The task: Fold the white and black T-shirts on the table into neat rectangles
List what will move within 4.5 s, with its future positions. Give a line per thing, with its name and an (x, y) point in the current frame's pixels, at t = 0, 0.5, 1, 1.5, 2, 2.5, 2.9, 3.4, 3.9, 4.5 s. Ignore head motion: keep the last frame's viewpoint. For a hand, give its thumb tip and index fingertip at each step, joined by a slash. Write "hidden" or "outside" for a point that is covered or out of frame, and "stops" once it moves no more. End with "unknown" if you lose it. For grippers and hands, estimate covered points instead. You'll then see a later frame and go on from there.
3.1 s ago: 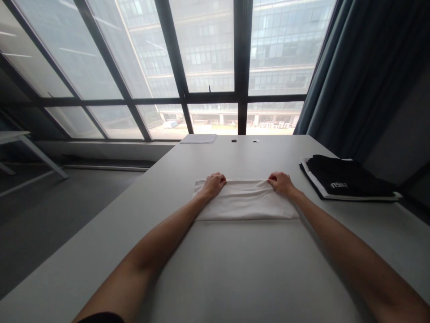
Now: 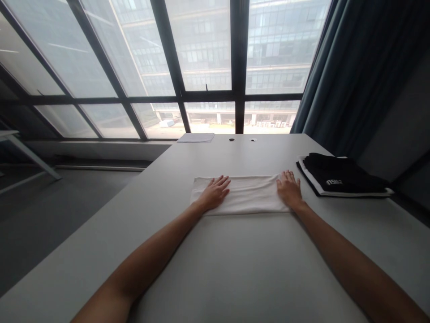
white T-shirt: (242, 195) (242, 195) (240, 194) (240, 195) (233, 195) (217, 193) stops
left hand: (229, 190)/(232, 180) (234, 197)/(237, 188) (247, 206)/(252, 193) (258, 228)/(265, 209) (234, 171)/(237, 168) (218, 179)/(216, 171) (203, 189)/(203, 179) (218, 194)/(218, 183) (218, 196)/(219, 185) (211, 188)/(207, 178)
right hand: (278, 179)/(281, 171) (266, 189)/(265, 181) (276, 188)/(280, 188) (276, 191)/(279, 191) (247, 175)/(243, 170) (227, 204)/(226, 183) (235, 212)/(223, 198) (230, 215)/(222, 204) (226, 186)/(233, 177) (224, 200)/(230, 187)

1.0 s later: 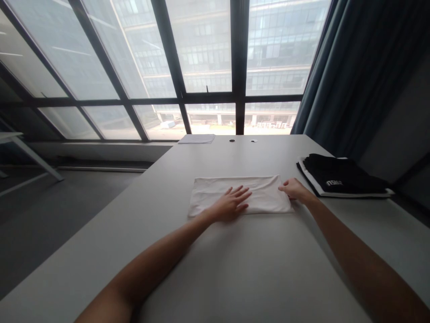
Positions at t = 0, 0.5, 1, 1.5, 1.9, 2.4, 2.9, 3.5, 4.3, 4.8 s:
white T-shirt: (241, 195) (240, 196) (234, 196) (218, 194) (213, 195) (216, 195) (217, 196) (216, 197) (215, 196) (227, 193)
left hand: (247, 206)/(252, 194) (258, 228)/(266, 209) (235, 172)/(238, 169) (219, 180)/(217, 172) (204, 190)/(204, 180) (218, 194)/(219, 184) (219, 197)/(220, 185) (212, 188)/(208, 179) (204, 196)/(199, 194) (218, 186)/(210, 173)
right hand: (276, 189)/(280, 189) (276, 192)/(280, 192) (248, 176)/(244, 171) (228, 204)/(227, 184) (235, 212)/(224, 198) (231, 215)/(223, 204) (227, 186)/(233, 178) (224, 201)/(230, 188) (235, 202)/(237, 200) (246, 189)/(242, 190)

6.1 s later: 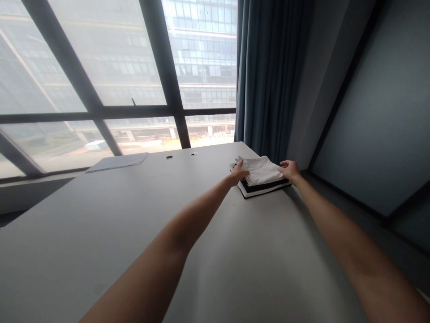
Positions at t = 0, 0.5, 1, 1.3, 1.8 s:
left hand: (250, 172)/(242, 159) (226, 170)/(224, 161) (172, 214)/(176, 202) (170, 229)/(174, 214) (170, 229)/(176, 214)
right hand: (278, 169)/(280, 165) (240, 172)/(242, 168) (186, 204)/(190, 194) (171, 230)/(172, 215) (171, 229)/(174, 215)

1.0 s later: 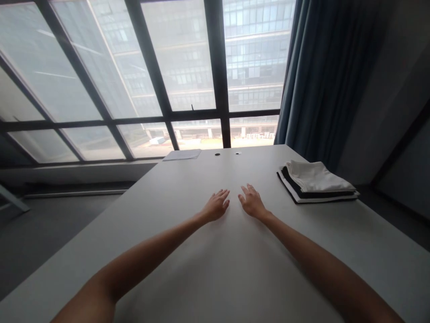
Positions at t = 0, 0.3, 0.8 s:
left hand: (230, 202)/(231, 192) (227, 214)/(229, 202) (228, 214)/(230, 202)
right hand: (240, 195)/(243, 188) (229, 214)/(228, 202) (229, 213)/(229, 202)

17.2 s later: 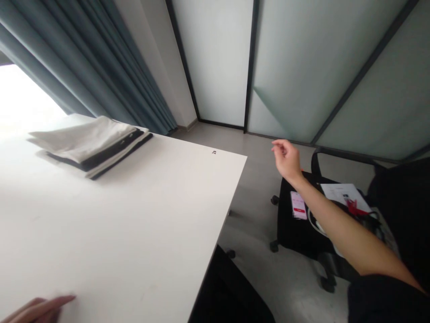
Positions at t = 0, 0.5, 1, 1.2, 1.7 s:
right hand: (276, 148)/(272, 144) (16, 258)/(12, 263) (16, 294)/(17, 276) (4, 302)/(5, 280) (10, 307)/(2, 288)

